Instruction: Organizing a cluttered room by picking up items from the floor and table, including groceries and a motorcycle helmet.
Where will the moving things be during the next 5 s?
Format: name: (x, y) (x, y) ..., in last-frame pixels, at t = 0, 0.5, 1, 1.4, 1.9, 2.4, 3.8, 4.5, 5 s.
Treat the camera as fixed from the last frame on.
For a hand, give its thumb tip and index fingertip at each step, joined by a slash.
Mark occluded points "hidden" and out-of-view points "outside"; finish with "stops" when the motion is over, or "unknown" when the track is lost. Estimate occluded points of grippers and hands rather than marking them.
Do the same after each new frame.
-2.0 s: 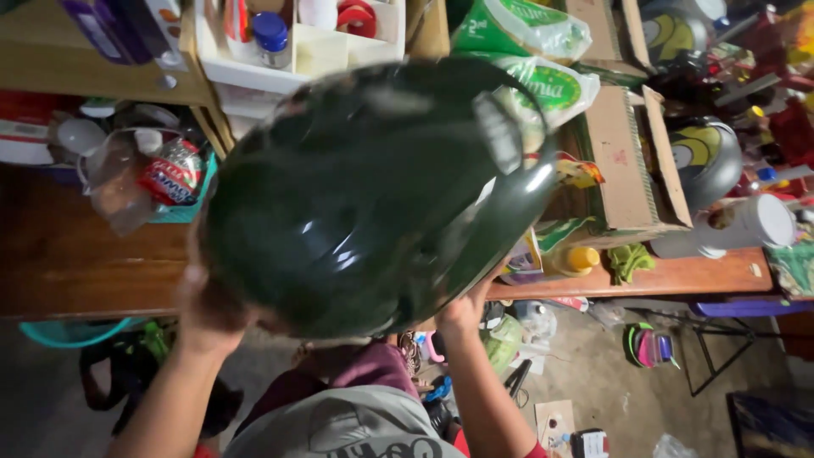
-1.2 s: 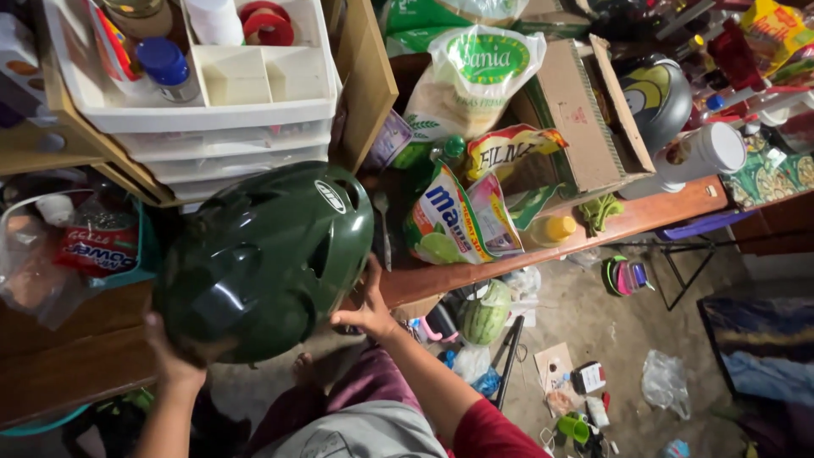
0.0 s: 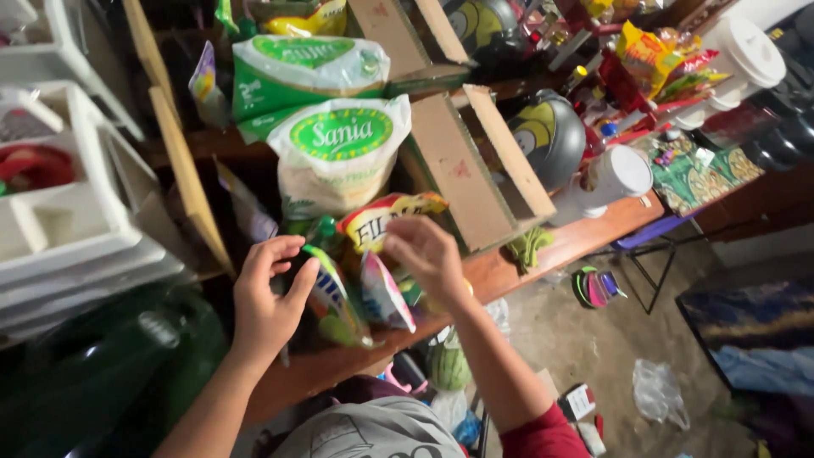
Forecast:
yellow Filma cooking oil pouch: (382, 224) (382, 224) (388, 222) (403, 209) (483, 108) (538, 16) (496, 30) (493, 39) (509, 45)
left hand: (316, 263)/(298, 244) (337, 178)/(308, 167) (350, 227)/(349, 215) (374, 203)/(361, 202) (459, 50)/(451, 56) outside (450, 52)/(437, 34) (484, 99)/(442, 67) (495, 33)/(475, 31)
right hand: (385, 244)/(387, 223) (417, 180)/(406, 161) (419, 206)/(424, 206) (429, 186)/(428, 181) (508, 69)/(526, 57) outside (528, 48)/(563, 28) (472, 108)/(510, 56) (483, 96)/(521, 57)

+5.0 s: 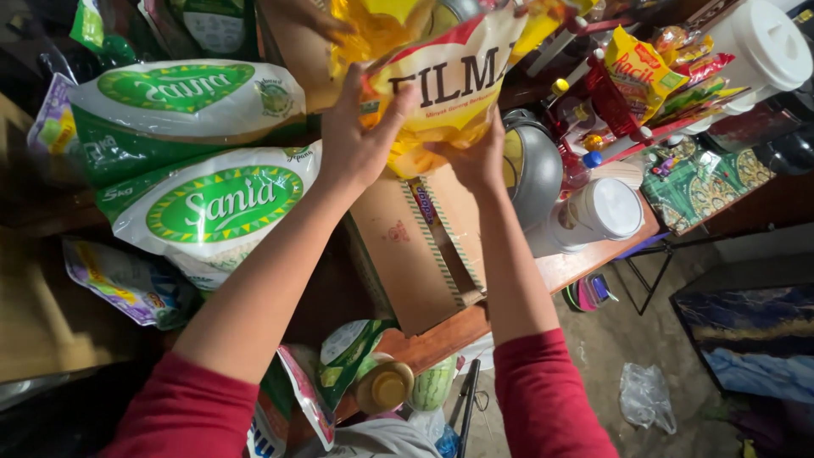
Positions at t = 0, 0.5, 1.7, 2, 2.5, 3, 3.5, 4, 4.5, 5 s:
yellow Filma cooking oil pouch: (439, 95) (401, 84) (405, 136) (400, 136) (420, 133) stops
green Mama dish soap pouch: (267, 422) (267, 422) (267, 422) (267, 422) (267, 422) (267, 422) (225, 430) outside outside (404, 285)
left hand: (408, 90)/(393, 74) (345, 136)/(357, 114) (391, 198)/(357, 148) (373, 185)/(385, 142) (366, 191)/(371, 145) (235, 357)/(271, 335) (233, 380)/(250, 386) (206, 405)/(229, 418) (165, 443)/(251, 413) (371, 153)/(388, 178)
right hand: (424, 141)/(470, 91) (479, 82)/(484, 69) (435, 146)/(475, 93) (431, 138)/(469, 89) (437, 142)/(488, 95) (319, 384)/(312, 359) outside/(285, 446) (283, 457)/(297, 447) outside/(271, 381) (401, 232)/(427, 197)

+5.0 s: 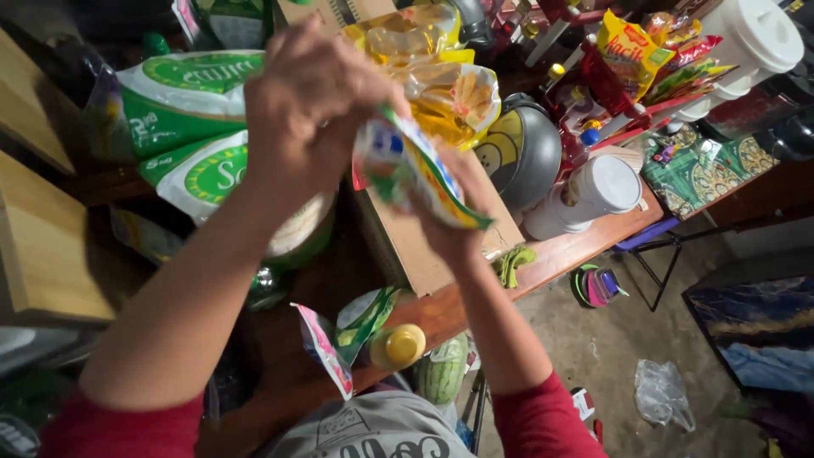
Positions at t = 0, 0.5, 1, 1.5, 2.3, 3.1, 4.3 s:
green Mama dish soap pouch: (413, 172) (388, 99) (370, 104) (374, 117) (447, 151) (399, 181) (331, 285)
left hand: (383, 84)/(398, 107) (337, 82)/(342, 92) (303, 106)/(319, 106) (319, 101)/(293, 78) (450, 109)/(432, 74) (339, 134)/(359, 127) (282, 285)/(296, 279)
right hand: (409, 187)/(433, 154) (410, 117)/(386, 99) (415, 164)/(368, 109) (390, 151)/(375, 124) (470, 142)/(475, 124) (469, 161)/(478, 151) (365, 256)/(364, 260)

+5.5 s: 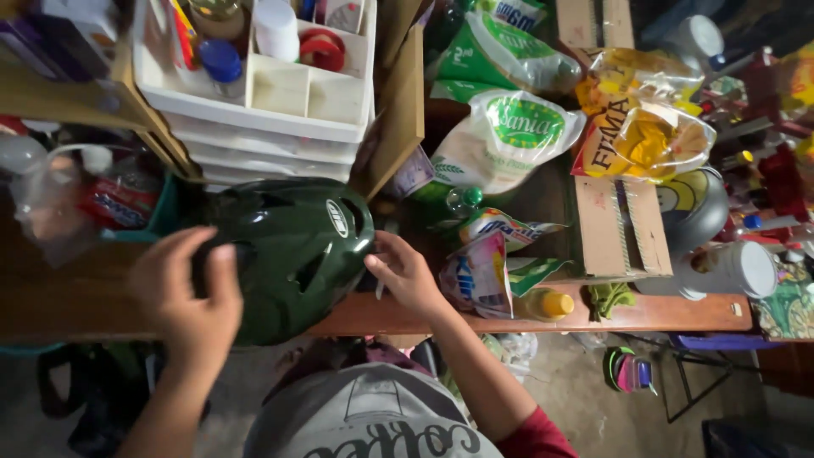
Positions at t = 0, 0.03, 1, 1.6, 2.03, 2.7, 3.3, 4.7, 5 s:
dark green helmet: (282, 258) (276, 260) (260, 263) (469, 240) (684, 212) (720, 205) (720, 203) (663, 212) (663, 212)
lime green cloth: (609, 298) (609, 298) (609, 298) (609, 298) (609, 298) (609, 298) (609, 298) (589, 293) (574, 290)
left hand: (217, 245)/(210, 235) (197, 252)/(184, 241) (136, 263)/(186, 246) (291, 253)/(318, 237) (518, 201)/(505, 194) (609, 205)/(582, 206) (600, 187)/(591, 192) (576, 325)/(580, 306) (569, 286)/(558, 275)
right hand: (368, 258)/(368, 236) (365, 255)/(364, 236) (378, 262)/(368, 265) (625, 266)/(600, 263) outside/(800, 254) outside/(809, 225) outside (573, 305)/(596, 305) (568, 298)/(589, 294)

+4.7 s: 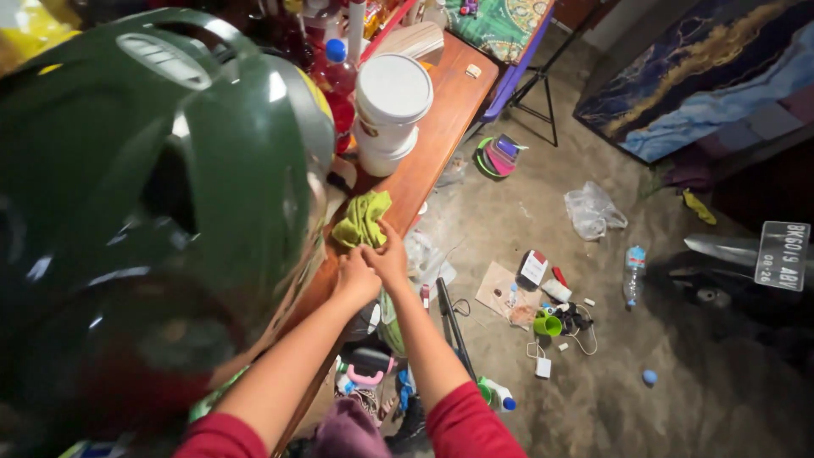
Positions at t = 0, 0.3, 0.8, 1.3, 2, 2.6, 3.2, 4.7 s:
lime green cloth: (362, 220) (358, 221) (389, 247) (394, 381) outside outside outside outside
left hand: (374, 276)/(362, 251) (344, 235)/(331, 232) (396, 257)/(377, 252) (401, 380)/(391, 357) outside outside outside outside
right hand: (362, 249)/(379, 221) (355, 244)/(367, 217) (388, 281)/(396, 263) (390, 417)/(405, 395) outside outside outside outside

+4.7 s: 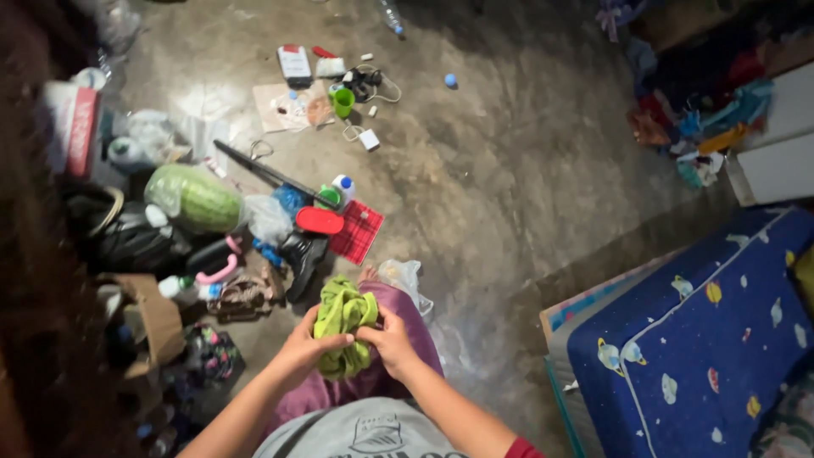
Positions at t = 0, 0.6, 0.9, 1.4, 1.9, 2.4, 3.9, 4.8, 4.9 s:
lime green cloth: (346, 318) (453, 182) (497, 142) (526, 60) outside outside hidden hidden hidden
olive green cloth: (341, 350) (449, 210) (492, 168) (518, 83) outside outside hidden hidden hidden
left hand: (350, 338)/(335, 304) (470, 187)/(446, 171) (518, 142)/(492, 130) (546, 37)/(525, 46) outside outside outside (472, 95)/(464, 98) (466, 108)/(461, 111)
right hand: (355, 332)/(358, 304) (457, 201)/(458, 186) (501, 158)/(504, 143) (525, 82)/(527, 74) outside outside outside (458, 63)/(450, 71) (450, 83)/(442, 90)

